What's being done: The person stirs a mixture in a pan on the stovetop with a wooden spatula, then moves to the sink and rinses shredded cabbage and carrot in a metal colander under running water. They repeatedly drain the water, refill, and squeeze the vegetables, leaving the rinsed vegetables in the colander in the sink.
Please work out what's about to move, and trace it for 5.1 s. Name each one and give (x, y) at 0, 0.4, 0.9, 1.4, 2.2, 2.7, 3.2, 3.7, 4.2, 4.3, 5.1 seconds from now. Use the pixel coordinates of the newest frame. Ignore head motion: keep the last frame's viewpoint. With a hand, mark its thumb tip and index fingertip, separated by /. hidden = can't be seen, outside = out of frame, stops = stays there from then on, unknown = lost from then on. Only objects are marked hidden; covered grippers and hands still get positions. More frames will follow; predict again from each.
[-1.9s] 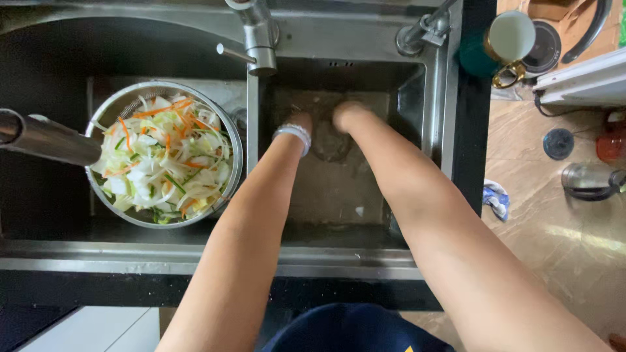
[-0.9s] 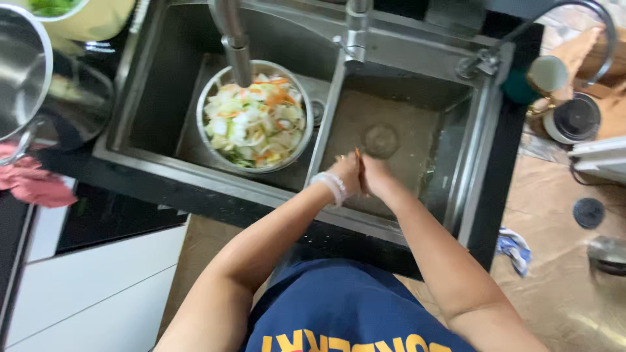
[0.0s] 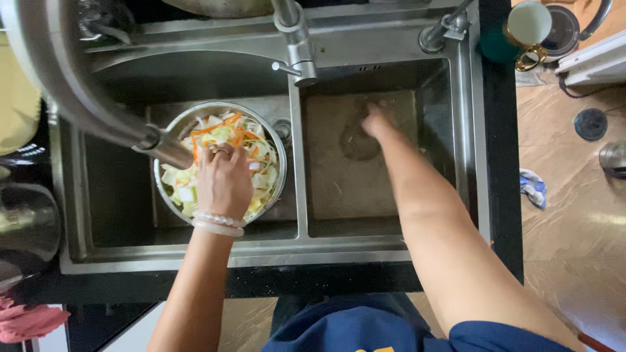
round metal drain stopper: (360, 141) (360, 141) (360, 141) (360, 141) (360, 141) (360, 141) (350, 129) (353, 129) (354, 186) (353, 183) (364, 109)
left hand: (245, 160)/(242, 156) (314, 164)/(321, 157) (331, 155)/(329, 150) (363, 141)/(355, 129) (339, 144)/(336, 142) (352, 182)/(350, 176) (343, 185)/(340, 179) (342, 191)/(340, 181) (332, 177)/(330, 178) (334, 177)/(333, 179) (341, 196)/(344, 178)
right hand: (359, 116)/(365, 95) (317, 184)/(317, 181) (354, 171)/(362, 175) (371, 195)/(373, 194) outside/(572, 291) (360, 143)/(362, 130) (356, 126)/(358, 120) (359, 156)/(362, 147) (353, 168)/(354, 154) (346, 176)/(345, 164) (361, 111)/(361, 98)

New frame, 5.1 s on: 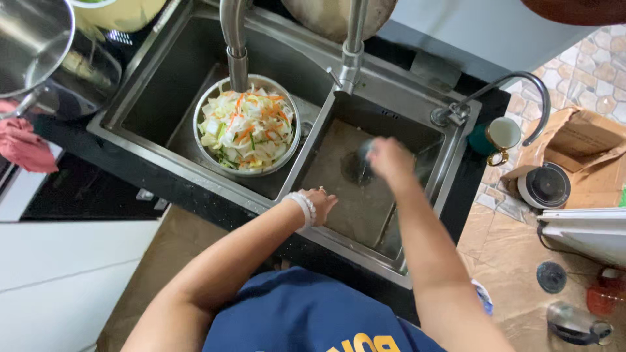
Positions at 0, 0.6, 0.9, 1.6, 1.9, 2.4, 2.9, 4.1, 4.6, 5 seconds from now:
round metal drain stopper: (372, 153) (415, 103) (410, 107) stops
left hand: (322, 212)/(331, 202) (312, 212)/(316, 207) (318, 209)/(326, 194) (312, 200)/(317, 187) (331, 169)/(324, 166) (354, 188)/(361, 176) (287, 170)/(283, 164) (244, 105)/(264, 101) (233, 84)/(255, 99) (249, 95)/(264, 101)
right hand: (369, 157)/(374, 148) (405, 122)/(407, 108) (368, 93)/(365, 67) (342, 186)/(344, 186) (398, 147)/(393, 148) (375, 177)/(371, 180) (332, 179)/(339, 166) (260, 118)/(265, 106) (222, 109)/(223, 87) (215, 111)/(227, 98)

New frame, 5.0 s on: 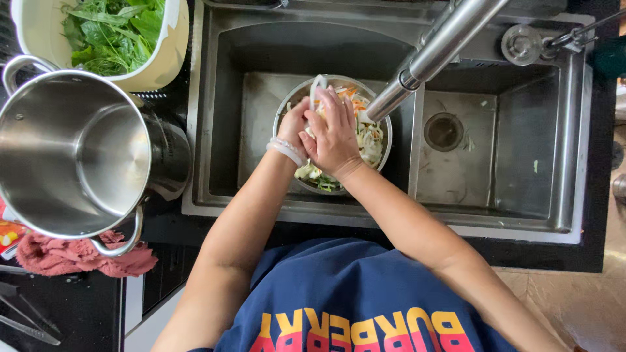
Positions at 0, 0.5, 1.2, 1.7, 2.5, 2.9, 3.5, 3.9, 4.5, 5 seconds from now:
shredded cabbage and carrot: (330, 132) (329, 131) (330, 134) (335, 142) (334, 144) (334, 145) (333, 145) (335, 135) (329, 133) (328, 134)
left hand: (308, 95)/(327, 96) (314, 106)/(329, 102) (310, 98)/(327, 97) (303, 105)/(331, 109) (319, 117)/(332, 119) (317, 119)/(326, 125) (318, 122)/(327, 124) (294, 98)/(335, 119) (324, 128)/(327, 123) (322, 148)/(314, 121)
right hand: (302, 131)/(310, 112) (301, 135)/(308, 104) (306, 131)/(299, 112) (301, 145)/(297, 121) (310, 146)/(316, 131) (307, 146)/(314, 135) (310, 146)/(314, 135) (361, 101)/(346, 101) (338, 128)/(335, 106) (345, 123)/(338, 104)

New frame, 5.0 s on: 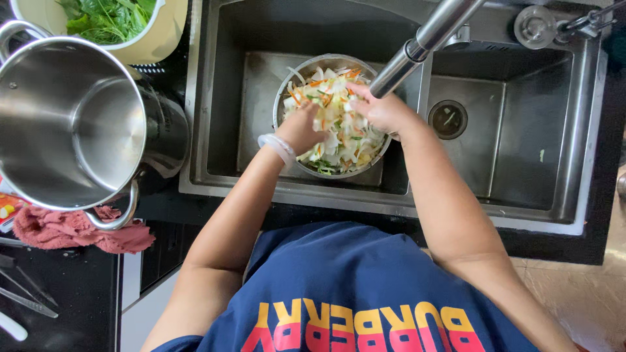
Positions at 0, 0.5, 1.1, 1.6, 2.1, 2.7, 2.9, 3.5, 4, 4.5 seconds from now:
curved steel faucet spout with pull-out spray head: (393, 74) (393, 74) (393, 74) (393, 74) (393, 74) (393, 74) (393, 74) (521, 127) (556, 98) (513, 105)
steel faucet lever handle: (457, 37) (457, 37) (457, 37) (457, 37) (457, 37) (457, 37) (459, 50) (501, 60) hidden hidden
left hand: (326, 132)/(318, 104) (331, 115)/(322, 111) (333, 69)/(324, 69) (326, 18)/(327, 5) (345, 64)/(338, 46) (330, 110)/(345, 82) (332, 102)/(357, 56) (544, 111)/(522, 100) (591, 75)/(554, 67) (501, 118)/(502, 92)
right hand: (350, 106)/(344, 87) (352, 92)/(354, 87) (344, 101)/(344, 100) (319, 108)/(299, 98) (292, 164)/(271, 150) (432, 109)/(435, 105) (446, 65)/(457, 48) (481, 64)/(479, 61) (424, 124)/(410, 113) (515, 109)/(512, 73)

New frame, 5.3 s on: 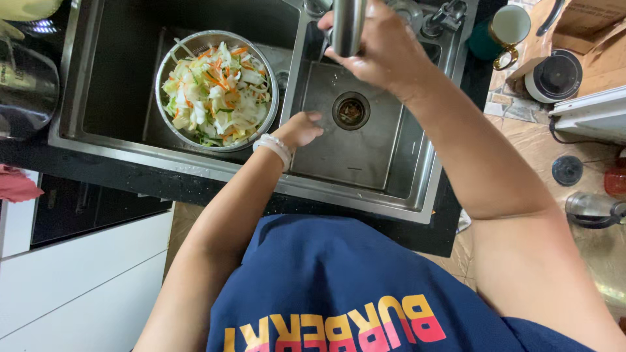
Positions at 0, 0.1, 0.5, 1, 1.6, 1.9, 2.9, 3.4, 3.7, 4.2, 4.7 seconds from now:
round metal drain stopper: (408, 16) (408, 16) (408, 16) (408, 16) (408, 16) (408, 16) (408, 16) (408, 16) (392, 40) (356, 141) (343, 133)
curved steel faucet spout with pull-out spray head: (342, 39) (356, 32) (403, 36) (420, 61) (396, 112) (378, 116) (341, 113) (321, 108) (345, 73) (385, 113) (340, 113)
left hand: (323, 130)/(323, 113) (324, 135)/(324, 122) (323, 140)/(323, 128) (327, 140)/(324, 132) (348, 189)/(357, 175) (368, 191)/(364, 188) (329, 137)/(327, 85) (310, 123)/(306, 106) (333, 94)/(329, 73) (368, 138)/(360, 119) (323, 131)/(314, 105)
right hand: (330, 53)/(327, 29) (347, 51)/(345, 25) (403, 48)/(404, 35) (416, 86)/(416, 74) (384, 121)/(382, 114) (367, 126)/(363, 117) (336, 134)/(333, 110) (309, 115)/(313, 117) (369, 69)/(387, 26) (354, 122)/(341, 119) (331, 140)/(334, 139)

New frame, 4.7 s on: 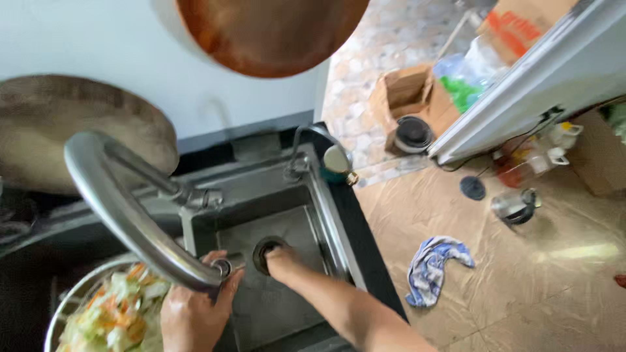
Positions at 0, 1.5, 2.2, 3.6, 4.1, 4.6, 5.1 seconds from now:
metal mesh colander: (122, 328) (122, 328) (131, 316) (289, 244) (295, 227) (296, 214) (297, 229)
shredded cabbage and carrot: (119, 321) (119, 321) (134, 317) (290, 245) (251, 246) (244, 260) (244, 260)
round metal drain stopper: (272, 254) (236, 276) (236, 276) hidden hidden hidden hidden
curved steel faucet spout with pull-out spray head: (229, 264) (129, 318) (121, 330) stops
left hand: (240, 273)/(222, 255) (230, 270)/(185, 224) (64, 330)/(62, 325) (252, 288)/(239, 286) (289, 273)/(293, 276) (326, 273)/(333, 286) (335, 296)/(334, 294)
right hand: (269, 263)/(272, 260) (258, 315)/(259, 300) (194, 294)/(208, 275) (330, 194)/(328, 182) (273, 165)/(268, 160) (261, 147)/(258, 139) (261, 163)/(261, 152)

